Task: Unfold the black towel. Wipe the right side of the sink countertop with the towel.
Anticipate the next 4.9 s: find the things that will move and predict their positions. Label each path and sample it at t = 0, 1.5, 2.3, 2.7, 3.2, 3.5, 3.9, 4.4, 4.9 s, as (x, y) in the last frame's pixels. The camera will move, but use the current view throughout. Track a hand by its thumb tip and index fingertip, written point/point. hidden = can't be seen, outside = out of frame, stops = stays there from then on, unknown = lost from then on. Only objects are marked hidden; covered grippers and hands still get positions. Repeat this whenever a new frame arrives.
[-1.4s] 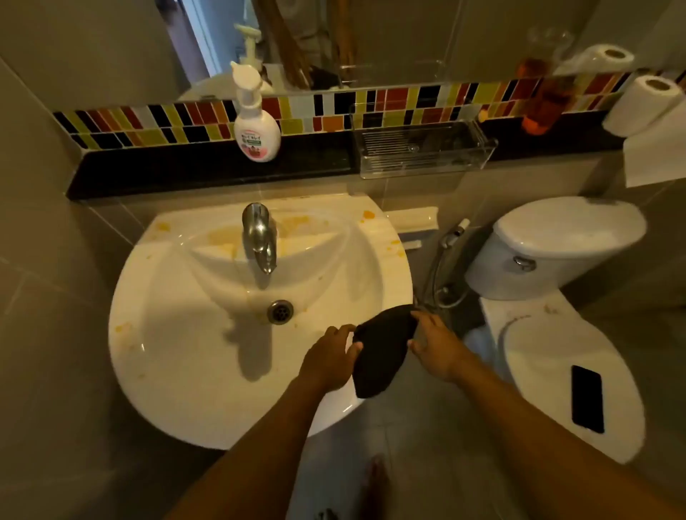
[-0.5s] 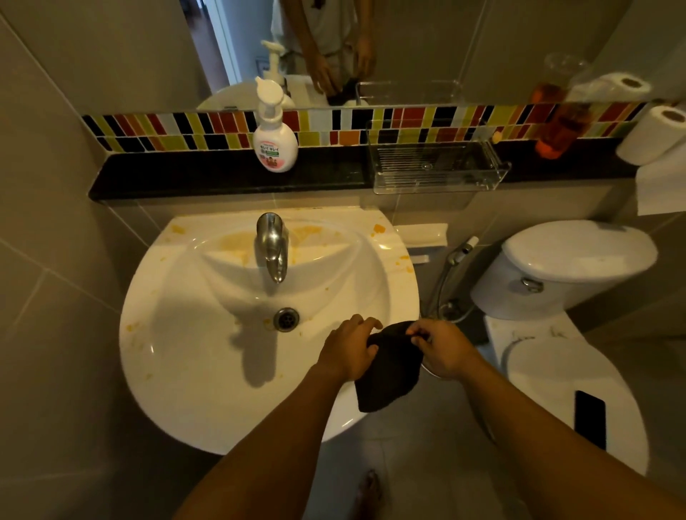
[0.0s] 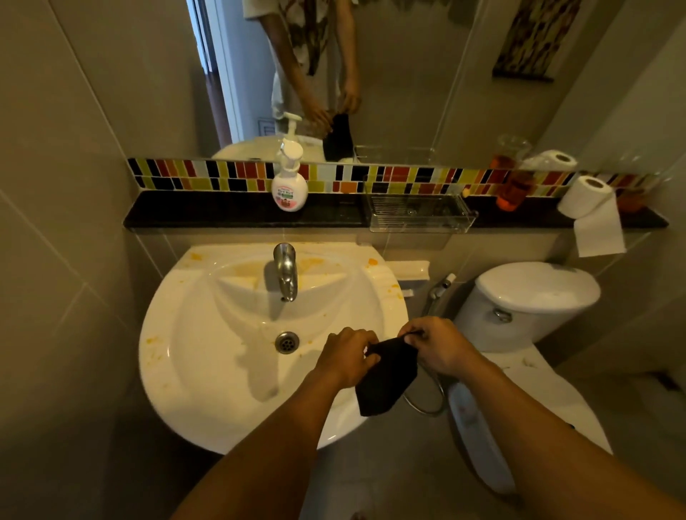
black towel: (387, 374) (419, 318) (424, 437) (389, 391) (379, 366) (374, 362) (369, 369) (361, 370) (371, 336)
left hand: (379, 352)/(377, 344) (387, 266)/(390, 277) (340, 375)/(361, 376) (343, 338)/(353, 336) (340, 313)/(344, 314) (336, 317)/(338, 318) (340, 298)/(339, 289) (313, 271)/(297, 248) (302, 262)/(292, 247)
right hand: (407, 338)/(397, 340) (529, 234)/(514, 235) (550, 421)/(538, 411) (505, 376)/(499, 381) (464, 330)/(458, 330) (447, 326)/(443, 327) (404, 335)/(413, 317) (372, 356)/(393, 334) (378, 310)/(396, 289)

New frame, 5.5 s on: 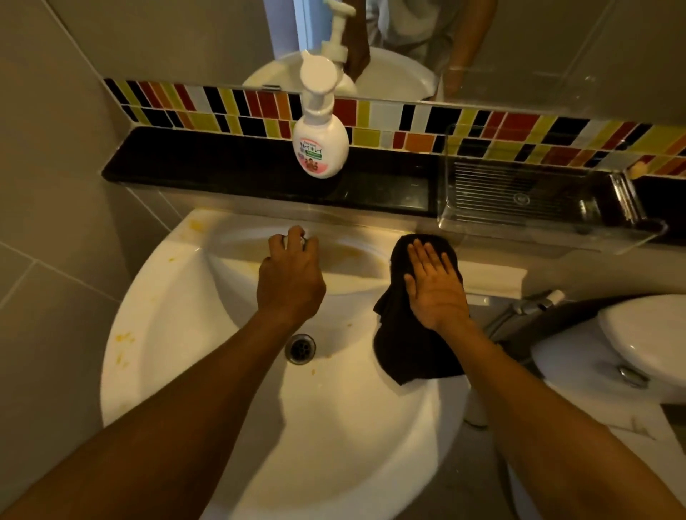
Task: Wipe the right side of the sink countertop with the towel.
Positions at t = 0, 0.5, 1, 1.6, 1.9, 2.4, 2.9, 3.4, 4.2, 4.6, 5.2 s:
black towel: (414, 326) (416, 333) (422, 340) (414, 305) (415, 313) (397, 266) (391, 275) (383, 278) (379, 286) (363, 271) (396, 281)
right hand: (409, 273)/(414, 245) (412, 283)/(416, 252) (436, 308)/(445, 298) (369, 269)/(369, 243) (419, 284)/(431, 254) (331, 259)/(320, 232) (363, 294)/(365, 268) (307, 298)/(318, 272) (380, 290)/(396, 263) (342, 258)/(348, 228) (398, 279)/(418, 253)

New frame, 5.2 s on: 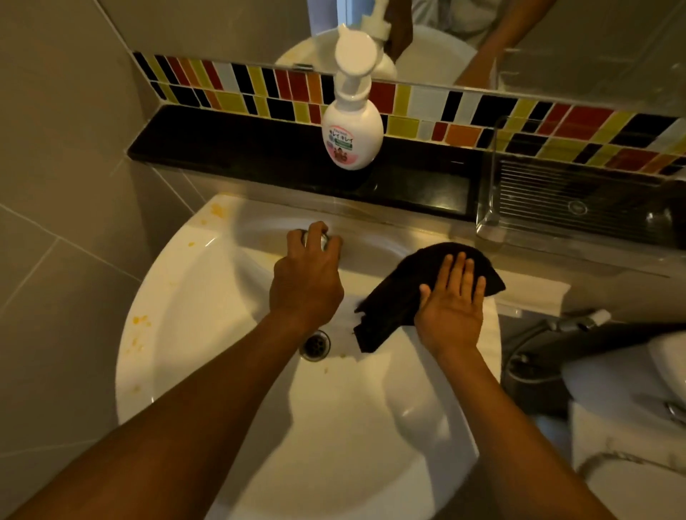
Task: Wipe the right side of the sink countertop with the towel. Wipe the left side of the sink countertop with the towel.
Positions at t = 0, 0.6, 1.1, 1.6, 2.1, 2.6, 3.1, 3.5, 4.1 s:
black towel: (422, 287) (370, 271) (426, 294) (435, 337) (421, 307) (435, 377) (454, 443) (452, 474) (420, 477)
left hand: (332, 272)/(333, 240) (332, 267)/(335, 239) (328, 271)/(335, 244) (328, 276)/(331, 244) (329, 274)/(333, 242) (362, 286)/(361, 236) (441, 435)/(442, 399) (453, 468)/(435, 455) (405, 442)/(407, 391)
right hand: (425, 285)/(450, 259) (349, 263)/(342, 233) (425, 291)/(439, 252) (439, 327)/(452, 290) (424, 295)/(427, 261) (447, 400)/(460, 362) (504, 442)/(504, 415) (489, 452)/(487, 449) (474, 372)/(464, 339)

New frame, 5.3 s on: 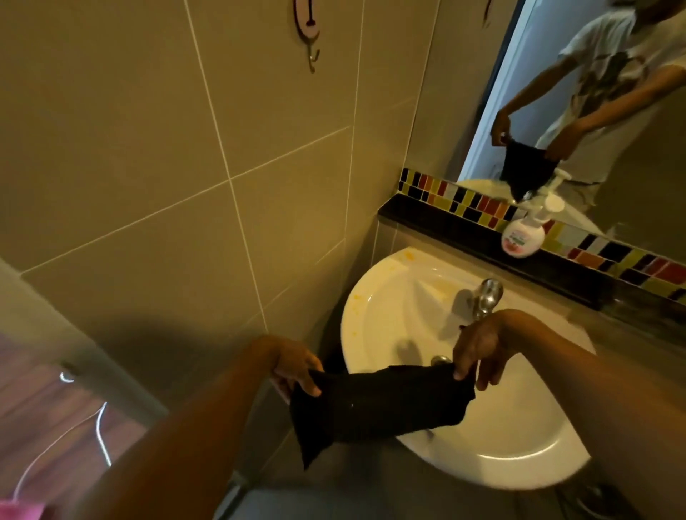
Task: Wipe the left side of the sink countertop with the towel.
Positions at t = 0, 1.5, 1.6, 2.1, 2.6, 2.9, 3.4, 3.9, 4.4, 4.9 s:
black towel: (381, 403) (366, 296) (368, 292) (374, 290) (403, 270) (416, 272) (417, 275) (432, 288) (431, 290) (441, 296)
left hand: (313, 393)/(321, 384) (351, 331)/(343, 332) (356, 323)/(338, 317) (352, 312)/(346, 320) (365, 314)/(351, 301) stops
right hand: (462, 380)/(459, 377) (351, 280)/(354, 270) (355, 274)/(356, 267) (350, 292)/(347, 285) (412, 262)/(419, 251) (422, 268)/(441, 260) (428, 280)/(443, 269) (415, 286)/(431, 274) (421, 295)/(436, 282) (432, 274)/(457, 280)

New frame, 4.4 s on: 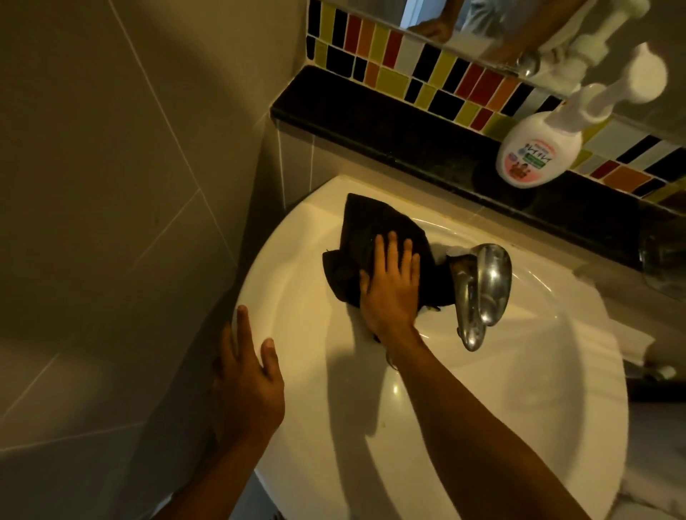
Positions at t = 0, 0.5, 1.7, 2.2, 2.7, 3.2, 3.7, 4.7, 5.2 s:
black towel: (381, 255) (397, 260) (340, 226) (381, 240) (387, 247) (387, 238) (403, 253) (409, 244) (409, 249)
right hand: (365, 267)/(388, 239) (381, 227)/(420, 231) (281, 208)/(285, 194) (389, 250)/(416, 234) (385, 253)/(411, 232) (378, 232)/(402, 211) (399, 219)/(454, 219) (399, 209)/(438, 203) unknown

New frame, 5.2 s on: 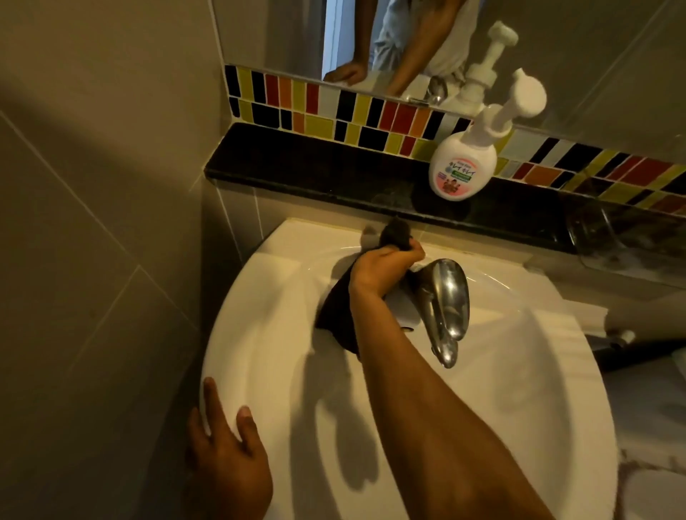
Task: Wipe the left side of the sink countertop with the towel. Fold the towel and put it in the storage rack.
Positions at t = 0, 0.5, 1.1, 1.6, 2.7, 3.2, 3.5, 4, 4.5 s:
black towel: (370, 277) (371, 282) (296, 307) (346, 324) (508, 430) outside outside hidden hidden

